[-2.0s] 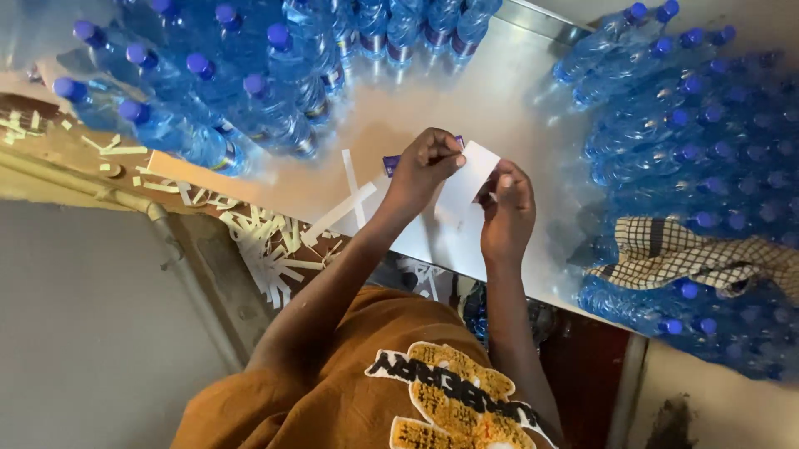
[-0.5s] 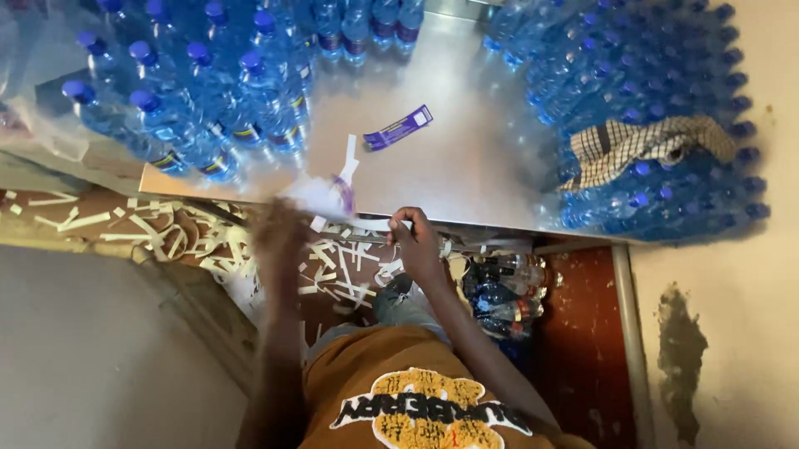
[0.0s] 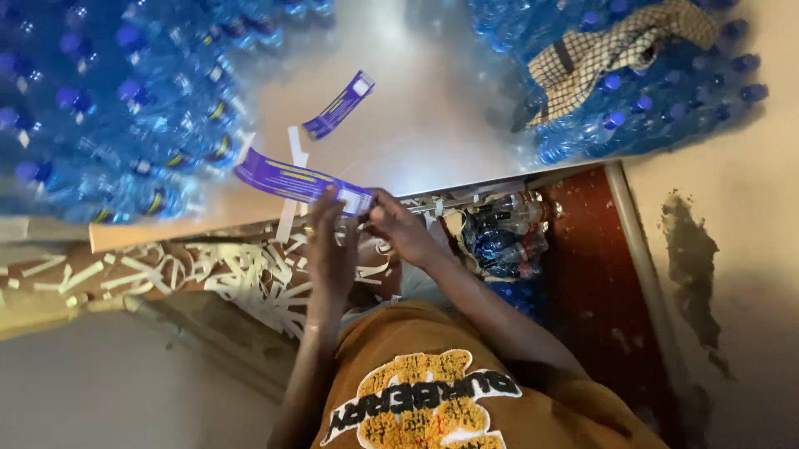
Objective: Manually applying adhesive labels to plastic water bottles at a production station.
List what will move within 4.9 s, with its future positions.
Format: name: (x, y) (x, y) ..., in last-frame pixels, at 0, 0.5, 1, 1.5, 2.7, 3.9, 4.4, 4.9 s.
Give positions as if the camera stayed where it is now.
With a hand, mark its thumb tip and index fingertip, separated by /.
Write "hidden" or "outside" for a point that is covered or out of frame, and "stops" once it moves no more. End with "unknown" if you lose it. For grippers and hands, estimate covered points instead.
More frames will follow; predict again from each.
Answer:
purple adhesive label: (300, 182) (523, 96) (483, 120) (410, 130) (417, 138) (383, 155) (391, 135) (438, 94)
blue-capped plastic water bottle: hidden hidden (439, 128) (412, 103) (410, 113) (377, 130) (394, 101) (474, 54)
left hand: (354, 214)/(346, 201) (589, 114)/(568, 154) (456, 141)/(430, 134) (435, 146)/(410, 131) (412, 141)/(394, 143) (399, 188)/(395, 181) (382, 127)/(375, 138) (442, 80)/(423, 83)
right hand: (373, 215)/(356, 200) (582, 108)/(577, 103) (497, 104)/(502, 111) (442, 125)/(444, 131) (441, 118)/(442, 126) (396, 105)/(393, 121) (380, 95)/(385, 100) (523, 26)/(470, 20)

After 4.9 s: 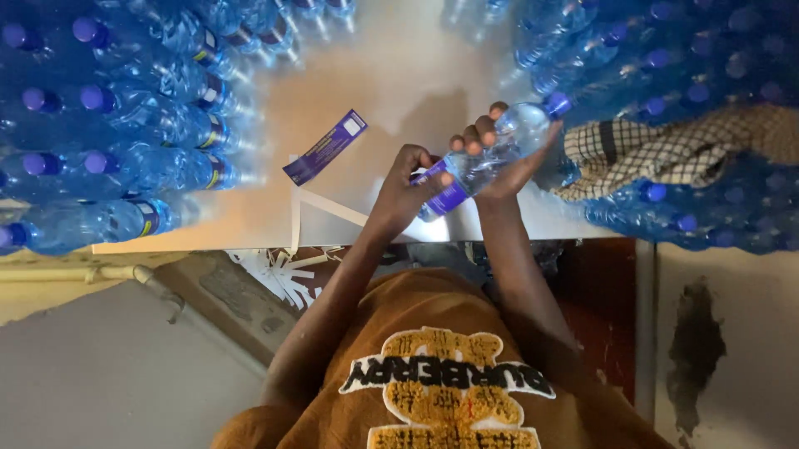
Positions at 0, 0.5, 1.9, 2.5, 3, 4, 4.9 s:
purple adhesive label: (325, 148) (325, 148) (327, 153) (338, 170) (304, 171) (281, 211) (55, 265)
left hand: (449, 178)/(430, 166) (457, 173)/(440, 151) (270, 257)/(274, 253) (291, 142)/(270, 114) (311, 126)/(300, 116) (255, 238)/(249, 219) (97, 324)/(100, 322)
right hand: (560, 127)/(495, 114) (552, 139)/(484, 107) (358, 126)/(367, 119) (370, 116)/(357, 111) (347, 141)/(342, 120) (319, 199)/(322, 198) (316, 261)/(316, 243)

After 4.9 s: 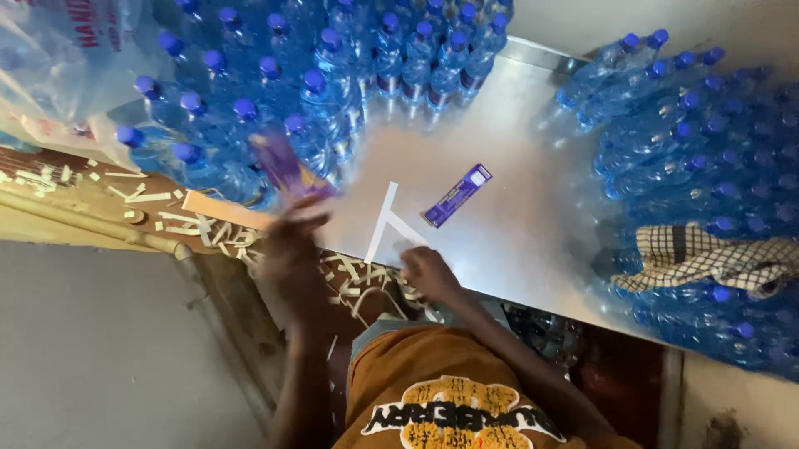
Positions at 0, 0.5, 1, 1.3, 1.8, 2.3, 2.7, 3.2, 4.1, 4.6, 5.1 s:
purple adhesive label: (290, 168) (601, 184) (648, 240) (592, 197) (551, 196) (545, 209) (540, 213) (541, 209) (500, 213) (526, 176) (570, 177)
blue-capped plastic water bottle: hidden hidden (640, 153) (573, 165) (575, 160) (557, 173) (551, 178) (551, 176) (513, 183) (570, 154) (618, 143)
left hand: (292, 228)/(293, 228) (542, 221)/(548, 187) (639, 165)/(637, 133) (589, 184)/(554, 175) (561, 186)/(554, 189) (546, 183)/(535, 195) (533, 192)/(528, 197) (529, 192)/(521, 200) (493, 222)/(489, 221) (545, 177)/(531, 176) (569, 157)/(562, 154)
right hand: (400, 271)/(402, 256) (622, 247)/(629, 242) (680, 228)/(676, 223) (627, 204)/(627, 207) (567, 207)/(563, 210) (563, 218)/(559, 227) (560, 220)/(557, 229) (562, 207)/(559, 219) (510, 221)/(513, 196) (599, 151)/(553, 139) (636, 152)/(591, 140)

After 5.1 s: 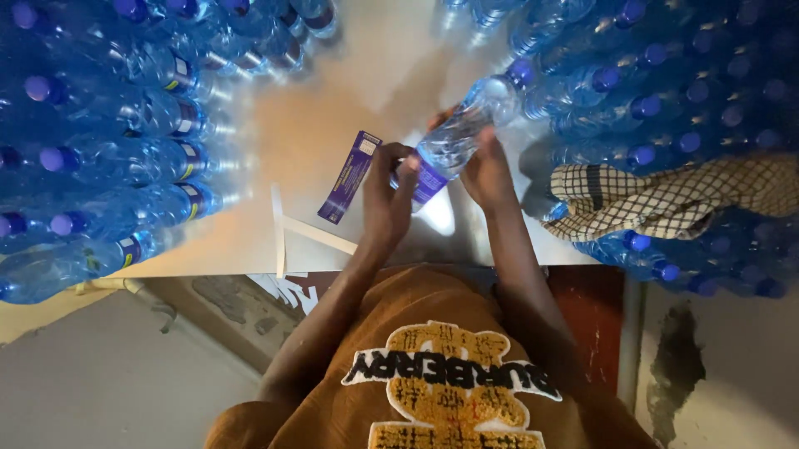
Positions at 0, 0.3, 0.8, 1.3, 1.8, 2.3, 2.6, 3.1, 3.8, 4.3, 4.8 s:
purple adhesive label: (424, 180) (404, 186) hidden hidden hidden hidden hidden hidden hidden hidden hidden
purple adhesive label: (350, 177) (350, 177) (350, 177) (347, 183) (339, 170) (359, 202) (371, 180) (371, 172) (365, 168) (293, 261) (78, 319)
blue-capped plastic water bottle: (464, 131) (445, 135) (329, 57) (302, 34) stops
left hand: (413, 160)/(410, 153) (412, 176)/(388, 159) (268, 231)/(268, 222) (280, 225)/(276, 221) (312, 164)/(302, 153) (374, 155)/(385, 147) (347, 147)/(351, 133) (361, 155)/(353, 148) (259, 219)/(252, 223) (286, 255)/(285, 252) (1, 386)/outside
right hand: (496, 129)/(449, 112) (438, 144)/(421, 121) (327, 70)/(330, 50) (352, 139)/(361, 123) (370, 150)/(365, 129) (395, 160)/(382, 155) (401, 165)/(396, 165) (391, 167)/(390, 162) (416, 168)/(424, 161) (307, 244)/(303, 242) (319, 225)/(312, 219)

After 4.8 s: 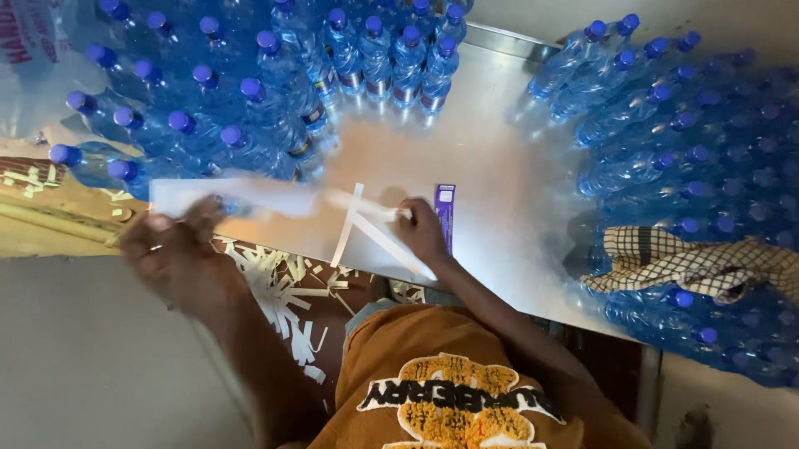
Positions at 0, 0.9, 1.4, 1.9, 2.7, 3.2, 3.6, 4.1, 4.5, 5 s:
purple adhesive label: (231, 196) (664, 169) (591, 174) (542, 177) (535, 183) (536, 177) (528, 179) (499, 174) (507, 159) (563, 149)
blue-capped plastic water bottle: hidden (600, 181) (548, 176) (526, 179) (526, 176) (527, 173) (518, 176) (489, 169) (503, 158) (577, 162)
left hand: (172, 214)/(160, 225) (582, 211)/(585, 170) (563, 193)/(534, 184) (507, 212)/(501, 189) (506, 193)/(495, 199) (512, 187)/(504, 193) (488, 196)/(486, 197) (475, 227)/(471, 214) (484, 181)/(475, 182) (544, 188)/(522, 173)
right hand: (401, 217)/(399, 209) (642, 237)/(642, 226) (579, 209)/(587, 204) (542, 208)/(540, 211) (541, 217)/(540, 225) (541, 214)/(540, 223) (525, 205)/(526, 211) (496, 181)/(492, 173) (491, 154)/(488, 158) (627, 159)/(578, 132)

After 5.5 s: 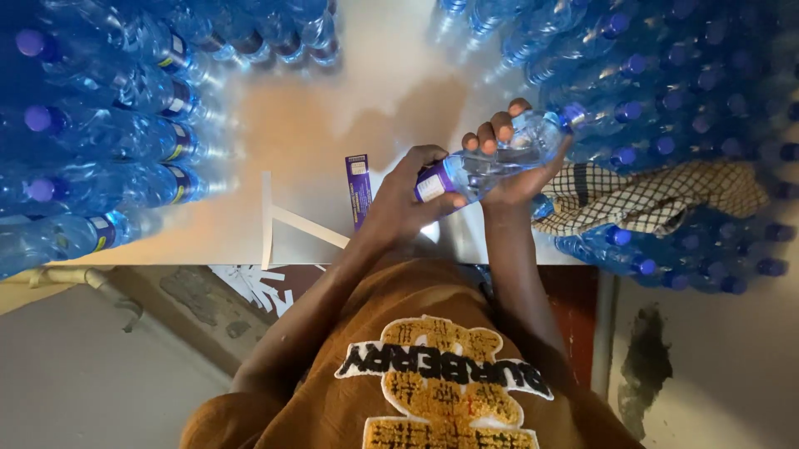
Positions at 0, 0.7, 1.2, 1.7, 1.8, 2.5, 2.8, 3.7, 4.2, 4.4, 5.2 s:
purple adhesive label: (358, 190) (358, 190) (367, 209) (360, 213) (354, 199) (377, 170) (374, 177) outside (283, 212) (311, 232) (362, 156)
blue-capped plastic water bottle: (499, 156) (329, 155) (174, 54) (182, 61) stops
left hand: (466, 200)/(443, 156) (352, 169)/(334, 131) (216, 65)/(169, 59) (288, 126)/(280, 116) (337, 145)/(345, 138) (376, 147)/(370, 127) (359, 156)/(351, 155) outside (227, 205)/(224, 201) (267, 211)/(250, 201) (272, 209)/(265, 210)
right hand: (571, 134)/(517, 111) (329, 178)/(344, 124) (346, 153)/(336, 128) (348, 165)/(346, 162) (352, 162)/(344, 159) (384, 146)/(379, 153) (380, 160)/(377, 163) (316, 253)/(319, 262) (257, 207)/(252, 198) (274, 207)/(271, 208) (416, 174)/(416, 167)

